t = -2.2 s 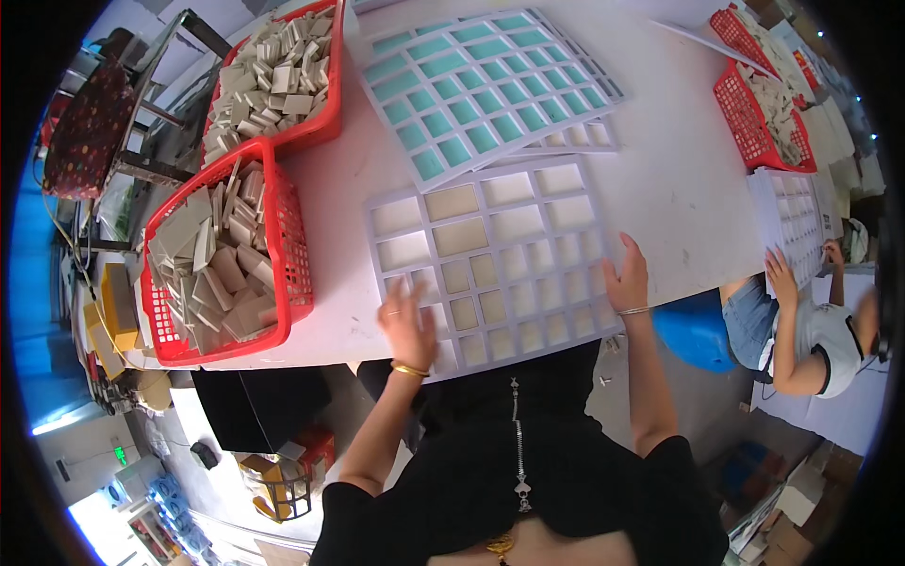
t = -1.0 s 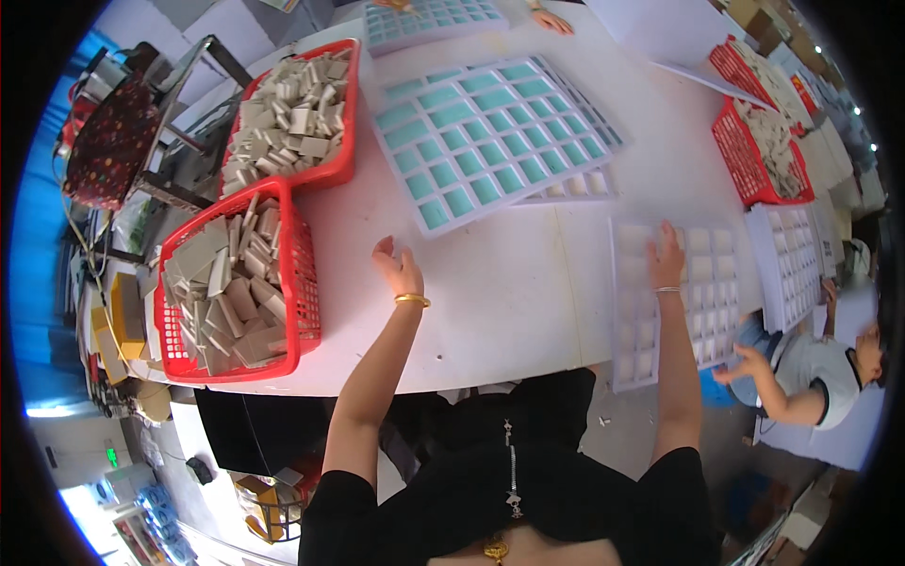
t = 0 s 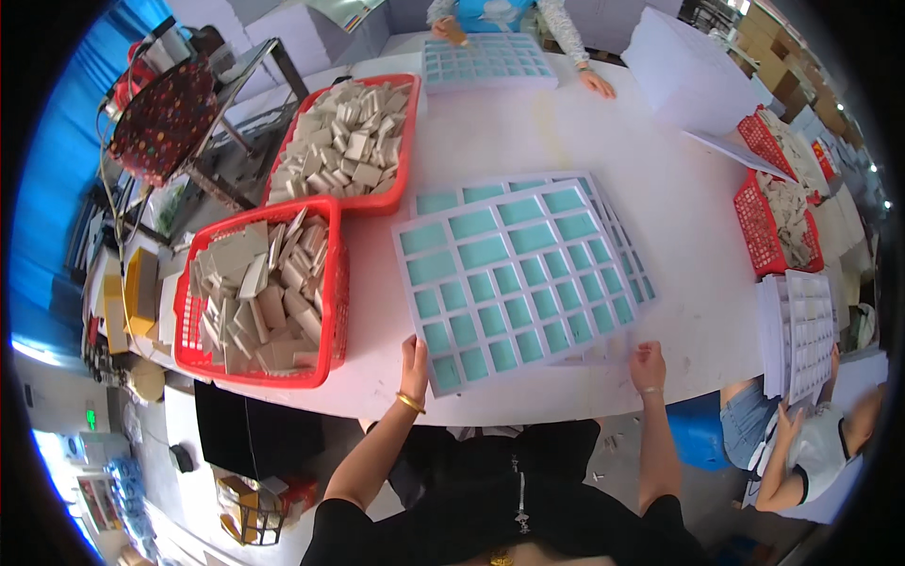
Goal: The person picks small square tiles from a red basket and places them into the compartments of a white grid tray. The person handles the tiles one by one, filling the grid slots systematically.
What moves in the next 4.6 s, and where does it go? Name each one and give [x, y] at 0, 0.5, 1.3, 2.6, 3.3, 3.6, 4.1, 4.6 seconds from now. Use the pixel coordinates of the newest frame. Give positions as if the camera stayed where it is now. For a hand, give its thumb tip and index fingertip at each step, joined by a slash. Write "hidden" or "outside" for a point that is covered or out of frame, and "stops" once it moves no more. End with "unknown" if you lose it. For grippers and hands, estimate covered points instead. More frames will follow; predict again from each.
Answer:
teal and white grid tray: [515, 283] [495, 352] [478, 357] stops
teal and white grid tray: [526, 258] [502, 311] [503, 318] stops
stack of grid trays: [566, 325] [542, 392] [542, 397] hidden hidden hidden hidden hidden
large beige rectangular tile: hidden hidden hidden [321, 299] [446, 279] [447, 291] [445, 295] [480, 291]
large beige rectangular tile: hidden hidden hidden [301, 314] [277, 326] [283, 325] [306, 314] [457, 315]
left hand: [419, 341]/[420, 335] [399, 407]/[399, 404] [299, 313]/[309, 289] [305, 326]/[288, 310] [284, 325]/[271, 318] [278, 321]/[269, 318] [290, 329]/[271, 321] [389, 343]/[365, 320]
right hand: [634, 353]/[643, 348] [635, 395]/[637, 393] [645, 381]/[646, 380] [418, 338]/[421, 288] [458, 268]/[459, 259] [460, 279]/[456, 272] [449, 288]/[447, 285] [469, 306]/[470, 298]

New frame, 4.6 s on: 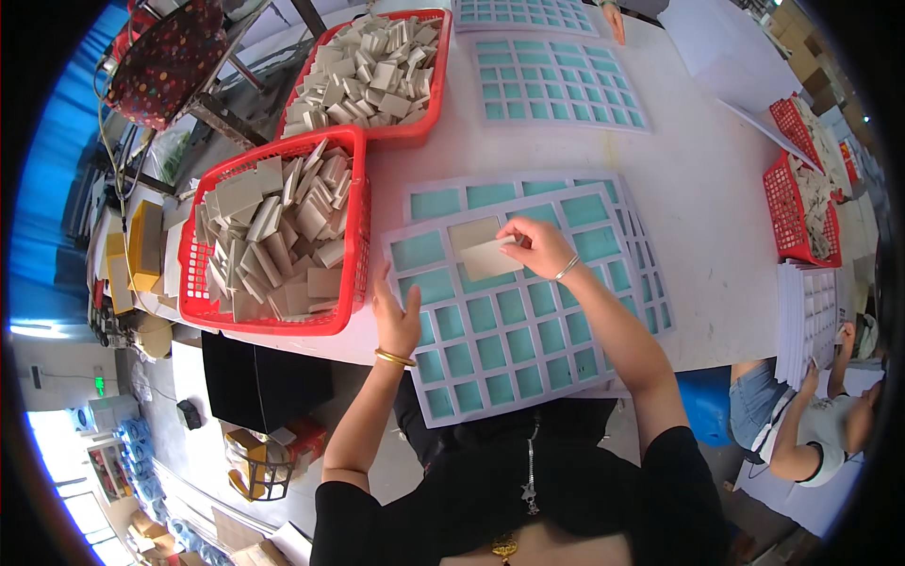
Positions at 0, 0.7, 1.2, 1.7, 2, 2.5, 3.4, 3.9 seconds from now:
teal and white grid tray: [509, 300] [527, 310] [542, 305] stops
large beige rectangular tile: [491, 258] [511, 272] [519, 270] stops
small beige square tile: hidden hidden hidden hidden hidden hidden [475, 298] [468, 318]
left hand: [413, 286]/[387, 261] [430, 264]/[410, 250] [453, 241]/[438, 212] [406, 91]/[398, 60] [412, 100]/[418, 73] [401, 101]/[393, 68] [480, 317]/[466, 276] [474, 340]/[461, 298]
right hand: [502, 249]/[503, 240] [526, 263]/[529, 260] [533, 291]/[525, 280] [523, 298]/[521, 287] [523, 298]/[522, 287] [521, 295]/[522, 284] [508, 299]/[512, 281] [512, 300]/[508, 284]

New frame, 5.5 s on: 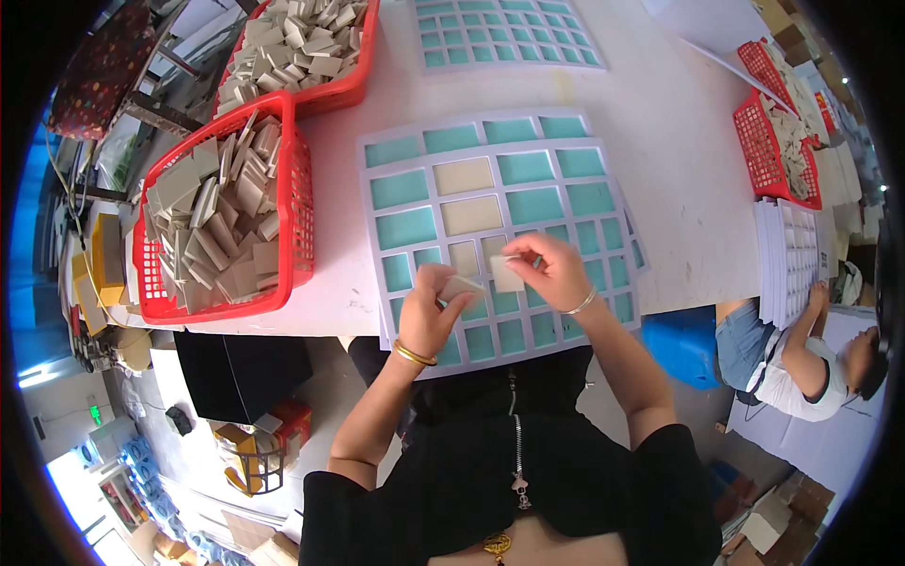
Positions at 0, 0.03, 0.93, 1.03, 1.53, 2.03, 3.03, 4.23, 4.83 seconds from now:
teal and white grid tray: [503, 252] [503, 252] [503, 252] [503, 252] [503, 252] [501, 250] [707, 219] [804, 253] [804, 253]
small beige square tile: [506, 273] [511, 271] [503, 296] [502, 296] [501, 295] [503, 295] hidden hidden hidden
left hand: [467, 299]/[462, 276] [464, 298]/[458, 276] [458, 310]/[470, 294] [459, 311]/[472, 293] [458, 317]/[473, 300] [400, 315]/[374, 289] [577, 279]/[580, 238] [261, 210]/[246, 180] [233, 203]/[215, 199]
right hand: [508, 269]/[506, 256] [515, 266]/[514, 253] [510, 290]/[507, 281] [509, 290]/[505, 282] [515, 309]/[507, 301] [622, 262]/[634, 253] [755, 238]/[773, 232] [622, 213]/[629, 187] [499, 243]/[495, 217]

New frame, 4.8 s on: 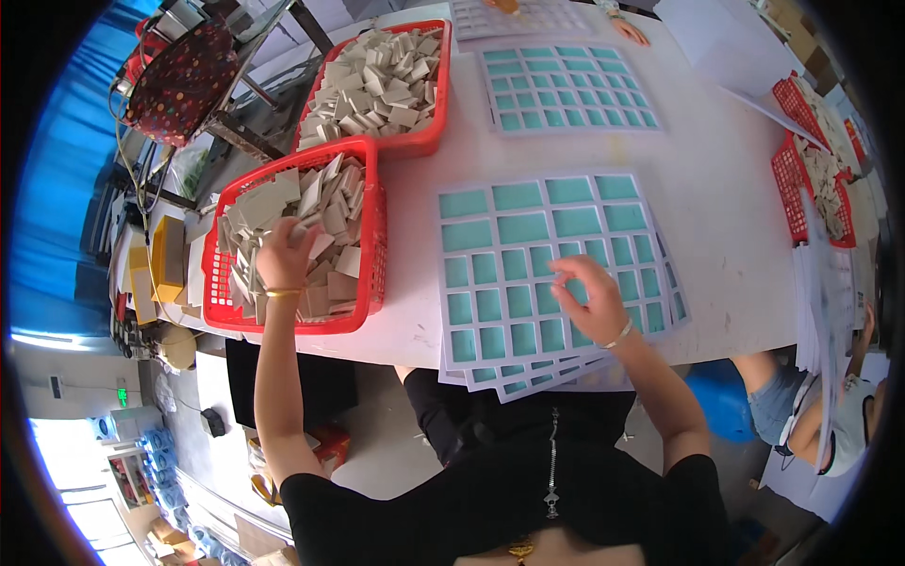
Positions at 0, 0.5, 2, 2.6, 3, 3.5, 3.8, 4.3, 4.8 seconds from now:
large beige rectangular tile: [304, 226] [470, 274] [528, 225] stops
large beige rectangular tile: hidden [493, 290] [584, 183] [517, 192] stops
small beige square tile: hidden hidden hidden hidden hidden hidden hidden [411, 118] [545, 244]
left hand: [317, 230]/[299, 224] [458, 274]/[454, 267] [508, 225]/[508, 213] [515, 259]/[524, 242] [510, 256]/[525, 244] [392, 128]/[412, 99] [399, 120]/[403, 94] [415, 104]/[408, 102] [486, 238]/[483, 237]
right hand: [558, 290]/[556, 267] [488, 310]/[490, 284] [598, 202]/[609, 179] [535, 193]/[535, 181] [530, 217]/[524, 212] [523, 216]/[522, 213] [524, 219]/[523, 217] [513, 196]/[514, 192] [547, 237]/[553, 228]

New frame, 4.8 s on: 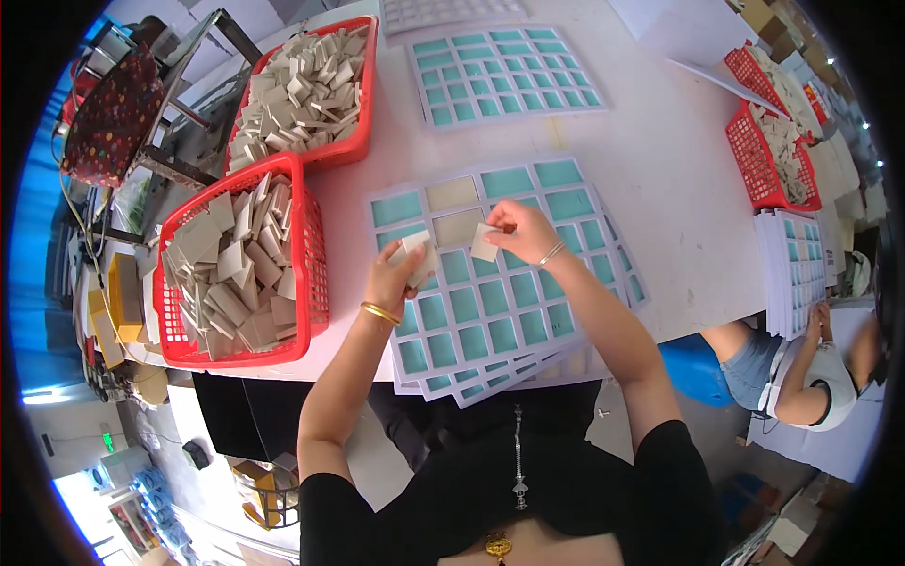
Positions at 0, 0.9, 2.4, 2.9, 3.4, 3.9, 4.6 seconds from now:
teal and white grid tray: [496, 262] [496, 262] [496, 262] [496, 262] [496, 262] [496, 260] [588, 241]
small beige square tile: [417, 249] [465, 254] [681, 255] stops
small beige square tile: [419, 260] [422, 278] [498, 296] [492, 296] [493, 296] [700, 283] [700, 283]
small beige square tile: [416, 269] [423, 287] [463, 302] [466, 303] [467, 304] [686, 285] [686, 285]
left hand: [421, 245]/[419, 242] [416, 270]/[424, 260] [464, 295]/[457, 290] [455, 301]/[462, 296] [444, 321]/[468, 310] [390, 317]/[371, 300] [493, 311]/[469, 279]
right hand: [485, 235]/[491, 224] [465, 249]/[461, 237] [504, 289]/[499, 278] [498, 297]/[495, 287] [505, 306]/[502, 305] [620, 264]/[630, 246] [708, 266]/[706, 263]

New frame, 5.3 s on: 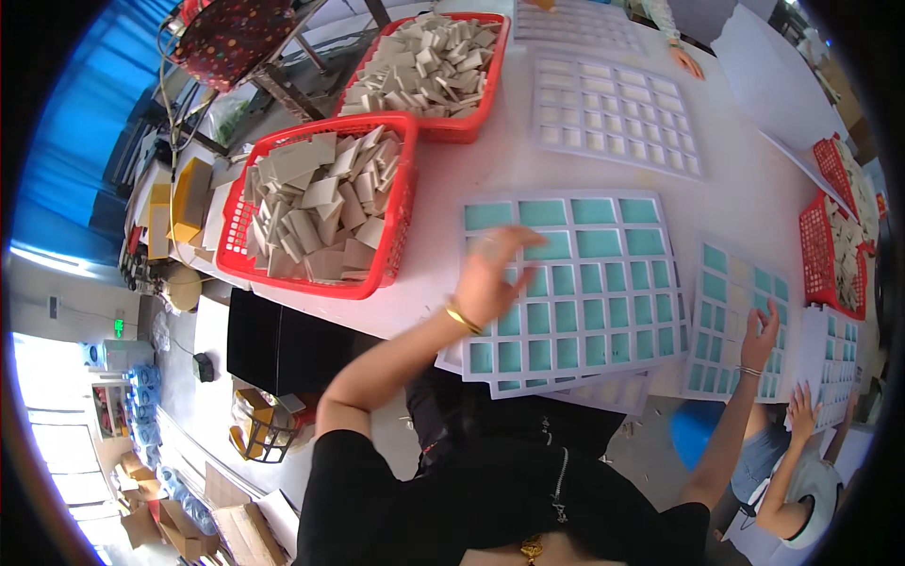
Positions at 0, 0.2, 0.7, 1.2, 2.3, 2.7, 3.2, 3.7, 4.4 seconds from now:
large beige rectangular tile: hidden hidden [297, 180] [533, 323] [543, 260] [542, 250] [545, 249] [543, 248] [537, 256]
large beige rectangular tile: hidden hidden [304, 176] [551, 297] [584, 244] [629, 204] [548, 213] [539, 216] [536, 221]
left hand: [531, 267]/[540, 241] [363, 199]/[347, 172] [300, 184]/[292, 172] [513, 324]/[537, 307] [534, 255]/[535, 243] [518, 244]/[523, 234] [520, 270]/[536, 262] [517, 272]/[536, 266] [442, 101]/[457, 90]
right hand: [754, 312]/[769, 300] [730, 292]/[743, 274] [629, 297]/[629, 279] [551, 291]/[552, 277] [607, 236]/[602, 233] [639, 214]/[651, 204] [562, 207]/[562, 198] [548, 227]/[543, 220] [541, 242]/[536, 228]

